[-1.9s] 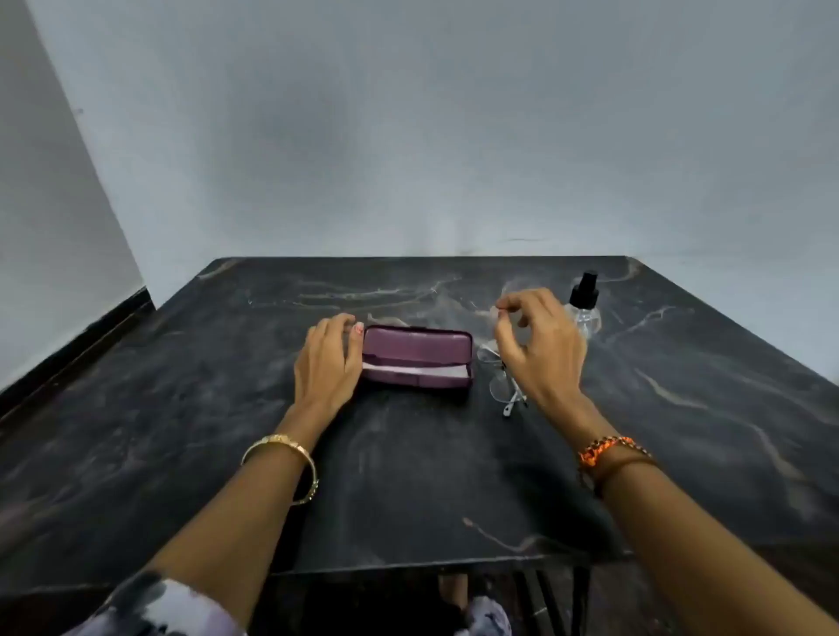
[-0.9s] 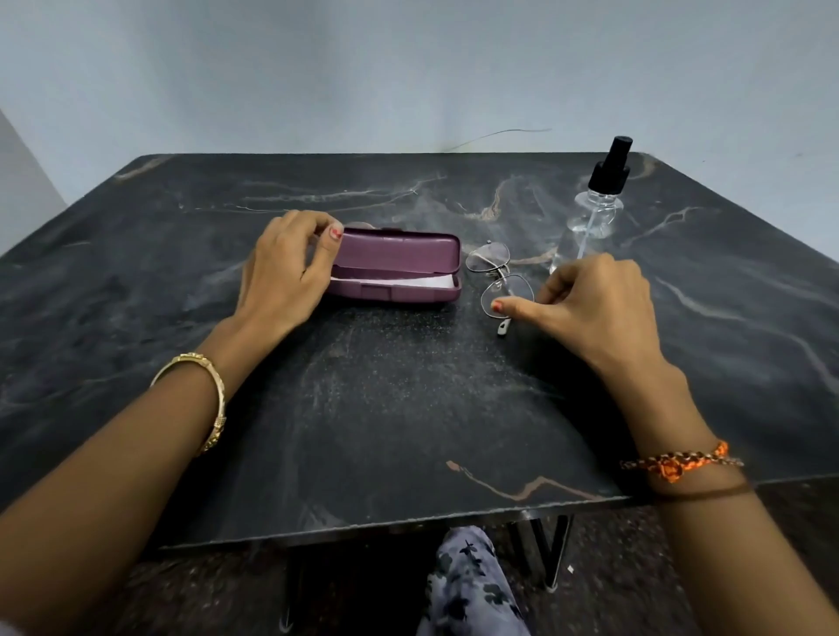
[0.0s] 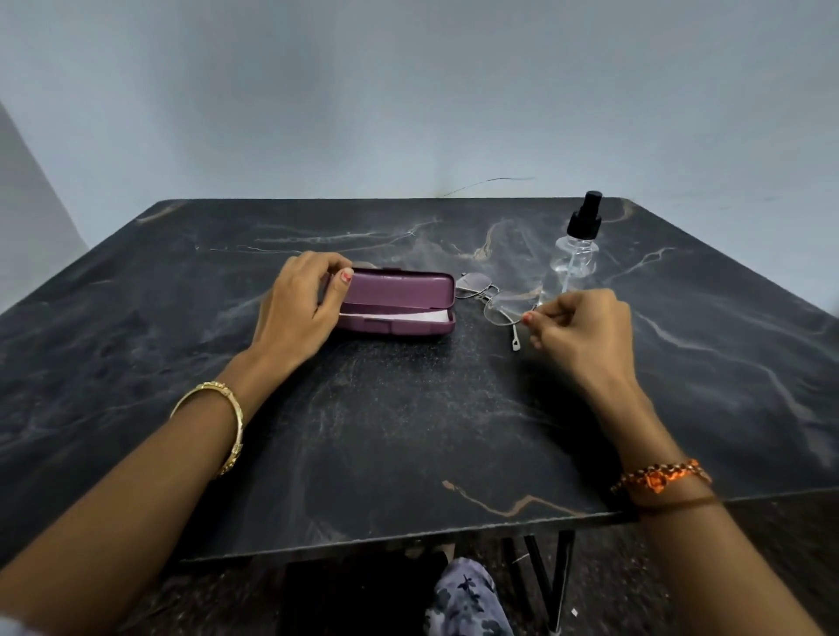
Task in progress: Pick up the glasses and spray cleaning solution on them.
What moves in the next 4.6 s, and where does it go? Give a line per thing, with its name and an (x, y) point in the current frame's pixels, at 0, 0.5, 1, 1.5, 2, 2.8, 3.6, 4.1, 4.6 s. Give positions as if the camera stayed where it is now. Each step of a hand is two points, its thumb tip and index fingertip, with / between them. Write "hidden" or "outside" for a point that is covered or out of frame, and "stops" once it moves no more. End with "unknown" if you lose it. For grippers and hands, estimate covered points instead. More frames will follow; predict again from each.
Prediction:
metal-framed eyeglasses: (493, 298) (474, 229) (426, 185) (422, 174) (454, 169) (464, 184) (481, 199) (459, 184) (463, 192)
left hand: (344, 268)/(349, 264) (310, 232)/(324, 226) (348, 178)/(364, 167) (368, 174)/(363, 158) (363, 152)/(370, 148) (384, 158)/(388, 162) (412, 202)/(416, 199) (397, 196)/(400, 190) (402, 204)/(409, 200)
right hand: (523, 311)/(526, 323) (527, 261)/(531, 268) (493, 211)/(493, 206) (498, 198)/(492, 199) (534, 174)/(534, 170) (540, 179)/(540, 177) (550, 184)/(557, 170) (561, 202)/(579, 187) (547, 251)/(597, 173)

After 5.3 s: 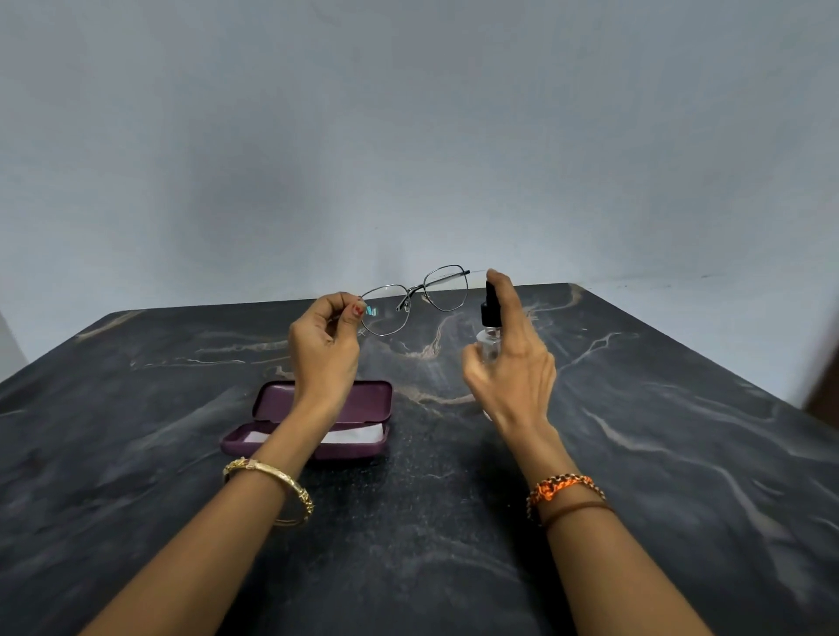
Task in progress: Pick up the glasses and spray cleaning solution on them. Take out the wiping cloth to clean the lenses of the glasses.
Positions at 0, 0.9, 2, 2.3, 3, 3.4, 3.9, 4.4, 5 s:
clear spray bottle with black nozzle: (492, 344) (454, 347) (447, 352) (446, 352) (449, 354) (452, 353) (455, 353) (506, 351) (508, 363)
left hand: (361, 300)/(365, 299) (366, 300)/(372, 306) (369, 303)/(375, 309) (371, 305)/(378, 310) (374, 308)/(381, 312) (375, 308)/(381, 312) (373, 308)/(380, 312) (349, 310)/(357, 315) (346, 317)/(354, 321)
right hand: (479, 346)/(491, 268) (445, 352)/(456, 273) (441, 356)/(435, 282) (443, 356)/(438, 279) (445, 359)/(440, 289) (451, 360)/(446, 288) (442, 357)/(460, 277) (484, 351)/(539, 292) (476, 328)/(541, 294)

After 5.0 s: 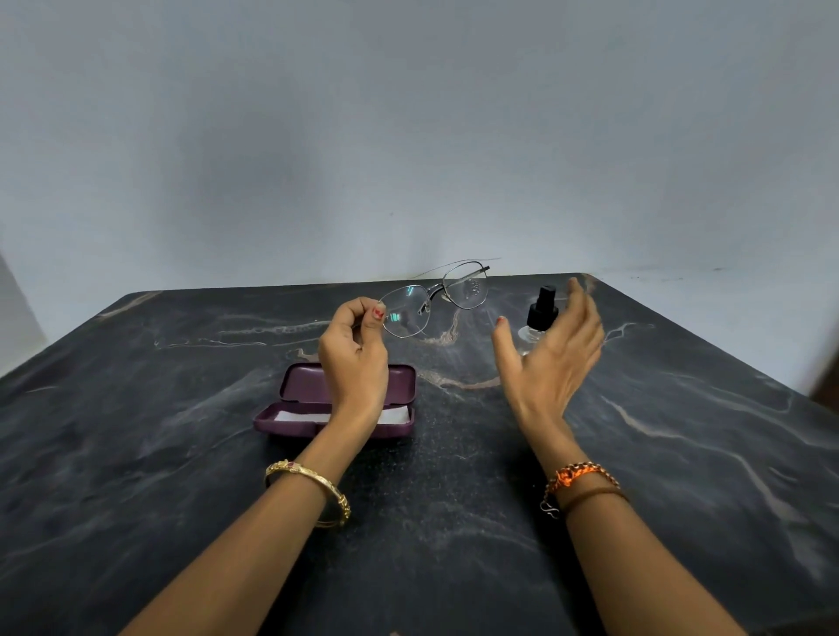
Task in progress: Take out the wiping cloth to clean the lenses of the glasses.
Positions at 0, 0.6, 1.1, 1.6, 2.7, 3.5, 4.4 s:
metal-framed eyeglasses: (437, 295) (270, 280) (279, 300) (302, 308) (303, 308) (322, 309) (363, 318)
white wiping cloth: (323, 417) (323, 417) (323, 417) (317, 427) (328, 426) (400, 327) (396, 322)
left hand: (376, 301)/(384, 305) (199, 298)/(204, 301) (211, 317)/(221, 318) (235, 318)/(243, 322) (234, 320)/(243, 319) (251, 319)/(258, 319) (296, 329)/(299, 327)
right hand: (502, 315)/(567, 283) (390, 379)/(388, 372) (371, 406)/(384, 406) (380, 414)/(383, 409) (376, 395)/(390, 401) (444, 306)/(427, 311) (405, 317)/(422, 299)

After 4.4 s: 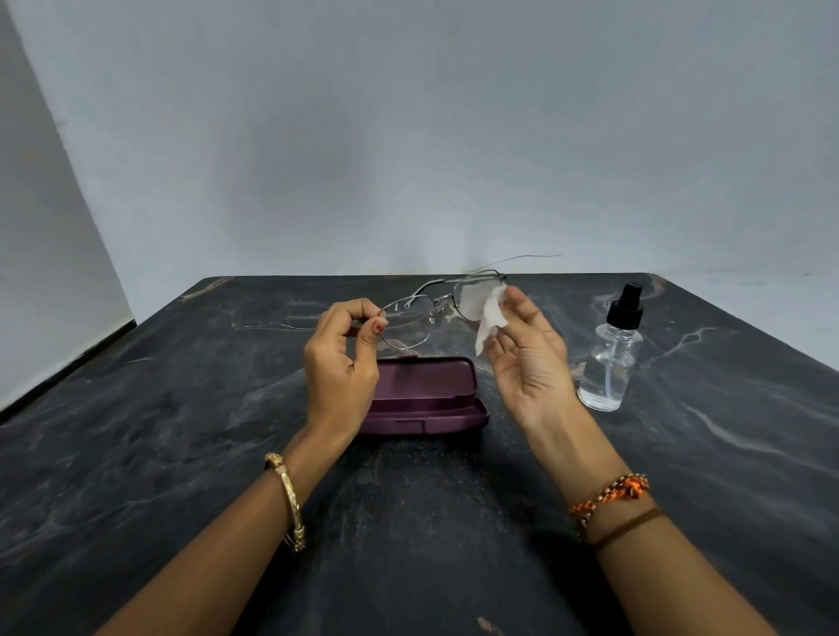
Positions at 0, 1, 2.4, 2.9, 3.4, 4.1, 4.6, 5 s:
metal-framed eyeglasses: (444, 307) (453, 318) (453, 317) (462, 326) (467, 325) (470, 329) (457, 324) (455, 326)
white wiping cloth: (485, 311) (486, 310) (497, 328) (491, 319) (505, 315) (507, 317) (492, 332) (489, 325)
left hand: (379, 315)/(383, 312) (391, 319)/(396, 315) (388, 314)/(392, 298) (400, 326)/(405, 313) (406, 330)/(414, 313) (412, 337)/(419, 324) (391, 317)/(398, 301) (390, 322)/(397, 311)
right hand: (483, 309)/(503, 291) (495, 299)/(493, 297) (496, 307)/(491, 309) (491, 301)/(494, 297) (509, 295)/(510, 300) (510, 297)/(511, 297) (484, 314)/(490, 304) (482, 310)/(483, 300)

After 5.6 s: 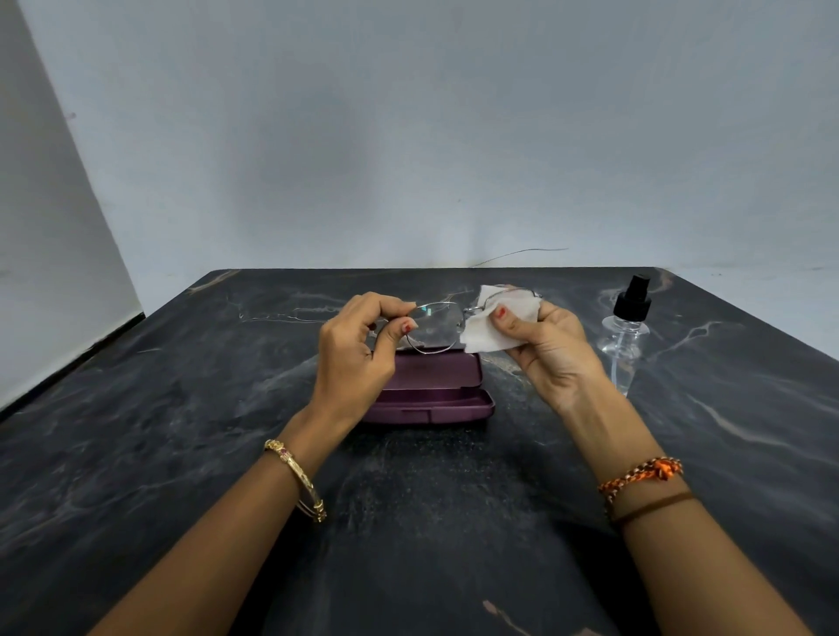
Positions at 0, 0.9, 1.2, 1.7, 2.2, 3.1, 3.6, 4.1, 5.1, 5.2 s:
metal-framed eyeglasses: (468, 317) (461, 316) (465, 317) (461, 318) (468, 319) (453, 285) (427, 249) (443, 268) (471, 287) (473, 289)
white wiping cloth: (498, 319) (496, 316) (504, 313) (494, 320) (517, 309) (530, 300) (470, 318) (465, 317) (454, 324) (452, 325)
left hand: (407, 317)/(410, 307) (393, 312)/(401, 300) (400, 312)/(405, 302) (394, 314)/(399, 305) (400, 315)/(408, 303) (391, 298)/(399, 288) (387, 296)/(385, 286) (405, 309)/(403, 301) (420, 320)/(425, 313) (423, 322)/(427, 312)
right hand: (492, 311)/(494, 294) (488, 299)/(491, 293) (497, 295)/(509, 294) (484, 309)/(488, 295) (519, 285)/(515, 292) (542, 279)/(533, 282) (502, 298)/(464, 289) (484, 305)/(458, 288) (458, 306)/(459, 294) (450, 311)/(458, 300)

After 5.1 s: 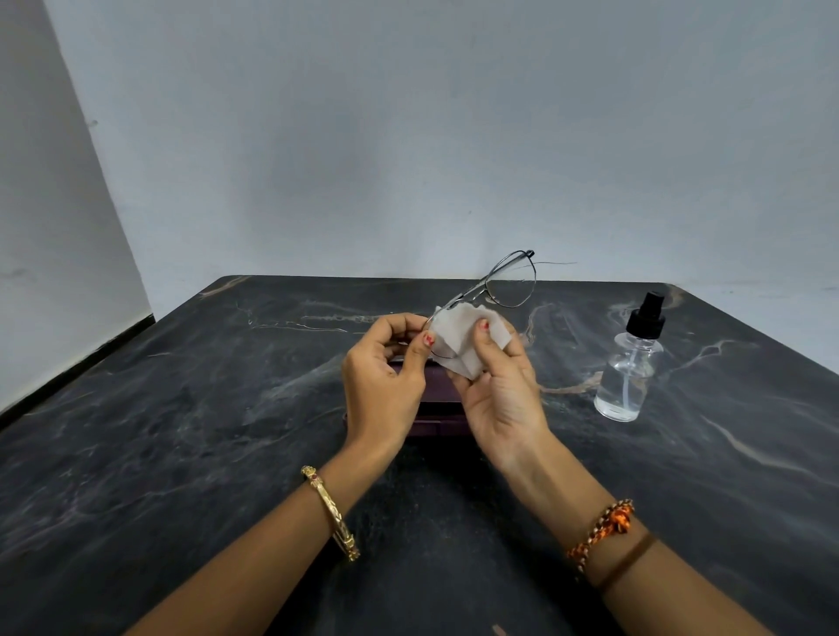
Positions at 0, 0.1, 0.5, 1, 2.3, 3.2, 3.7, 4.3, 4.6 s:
metal-framed eyeglasses: (484, 300) (486, 303) (502, 313) (494, 321) (504, 323) (513, 318) (512, 329) (515, 315) (513, 326)
white wiping cloth: (465, 337) (464, 338) (468, 337) (460, 337) (467, 341) (485, 340) (465, 343) (490, 325) (469, 336)
left hand: (431, 332)/(438, 326) (435, 334)/(440, 324) (444, 341)/(447, 335) (435, 330)/(440, 322) (441, 333)/(445, 314) (450, 334)/(450, 305) (448, 343)/(452, 324) (450, 342)/(450, 315) (444, 343)/(445, 320)
right hand: (470, 319)/(471, 307) (462, 324)/(470, 313) (462, 324)/(460, 312) (464, 328)/(447, 325) (452, 334)/(443, 326) (477, 327)/(467, 316) (449, 333)/(445, 324) (492, 312)/(483, 304) (455, 333)/(451, 315)

